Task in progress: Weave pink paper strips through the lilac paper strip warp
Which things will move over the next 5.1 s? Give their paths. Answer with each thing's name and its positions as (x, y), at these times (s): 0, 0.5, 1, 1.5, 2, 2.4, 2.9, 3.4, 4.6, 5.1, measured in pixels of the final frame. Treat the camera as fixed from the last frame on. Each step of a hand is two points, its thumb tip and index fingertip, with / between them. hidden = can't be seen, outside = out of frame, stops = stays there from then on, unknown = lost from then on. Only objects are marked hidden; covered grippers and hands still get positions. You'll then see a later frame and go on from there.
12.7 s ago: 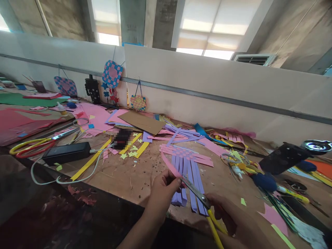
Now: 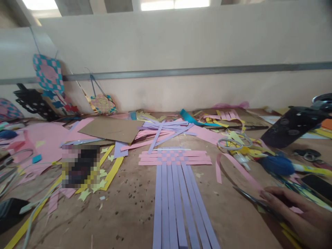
pink paper strip: hidden (245, 175) (251, 243) (215, 218) (221, 225) (205, 218) (208, 214) (197, 214) (259, 222) (272, 236)
lilac paper strip warp: (176, 194) (176, 194) (176, 194) (176, 194) (175, 185) (178, 186) (177, 181) (178, 190) (178, 187) (178, 188)

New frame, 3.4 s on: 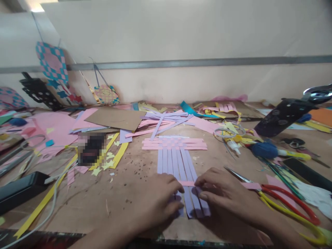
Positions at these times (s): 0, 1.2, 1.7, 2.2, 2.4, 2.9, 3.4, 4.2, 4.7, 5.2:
pink paper strip: (191, 184) (240, 188) (248, 196) (247, 198) (230, 176) (230, 177) (224, 178) (225, 186) (226, 195) (225, 194)
left hand: (180, 203)/(182, 196) (177, 187)/(179, 193) (176, 173)/(174, 177) (177, 173)/(173, 177) (175, 169)/(172, 172) (180, 179)/(182, 181) (173, 217)/(169, 209) (169, 191)/(166, 201) (167, 184)/(168, 189) (165, 181)/(166, 187)
right hand: (197, 190)/(197, 190) (195, 182)/(196, 189) (198, 182)/(199, 188) (197, 184)/(197, 191) (200, 193)/(199, 198) (194, 181)/(189, 181) (189, 191)/(188, 198) (184, 189)/(185, 196) (180, 195)/(182, 202) (179, 193)/(180, 200)

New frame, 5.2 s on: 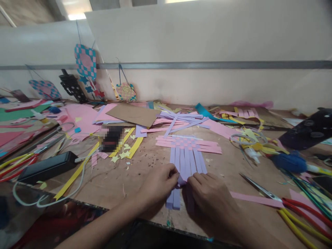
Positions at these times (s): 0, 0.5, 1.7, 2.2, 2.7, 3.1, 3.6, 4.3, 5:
pink paper strip: (240, 196) (222, 176) (219, 178) (216, 176) (209, 169) (208, 169) (207, 168) (191, 177) (186, 162)
left hand: (177, 176)/(178, 182) (181, 175)/(180, 180) (173, 183)/(176, 177) (170, 200)/(169, 200) (171, 174)/(168, 177) (162, 181)/(164, 179) (169, 193)/(173, 187) (168, 187)/(170, 190) (157, 153)/(162, 154)
right hand: (190, 189)/(191, 195) (190, 194)/(192, 202) (186, 184)/(181, 188) (184, 185)/(182, 191) (178, 190)/(179, 198) (190, 184)/(186, 187) (187, 182)/(183, 183) (212, 170)/(206, 170) (214, 176)/(204, 168)

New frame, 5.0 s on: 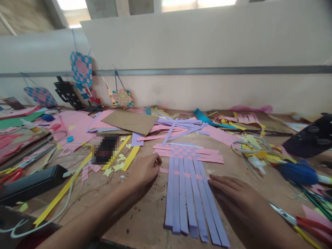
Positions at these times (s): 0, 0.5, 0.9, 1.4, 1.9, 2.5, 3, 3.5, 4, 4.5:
pink paper strip: (187, 175) (186, 168) (190, 164) (189, 161) (186, 161) (186, 161) (189, 159) (187, 161) stops
left hand: (155, 165)/(160, 165) (157, 157)/(162, 157) (157, 155)/(162, 155) (156, 154)/(160, 154) (156, 153)/(159, 153) (156, 152)/(158, 153) (163, 160)/(169, 157) (174, 183)/(176, 163) stops
right hand: (218, 191)/(206, 181) (213, 189)/(205, 173) (210, 182)/(204, 167) (209, 177)/(203, 164) (209, 178)/(203, 165) (209, 179)/(204, 165) (218, 175)/(210, 164) (212, 182)/(206, 166) (210, 184)/(204, 167) (209, 183)/(204, 167)

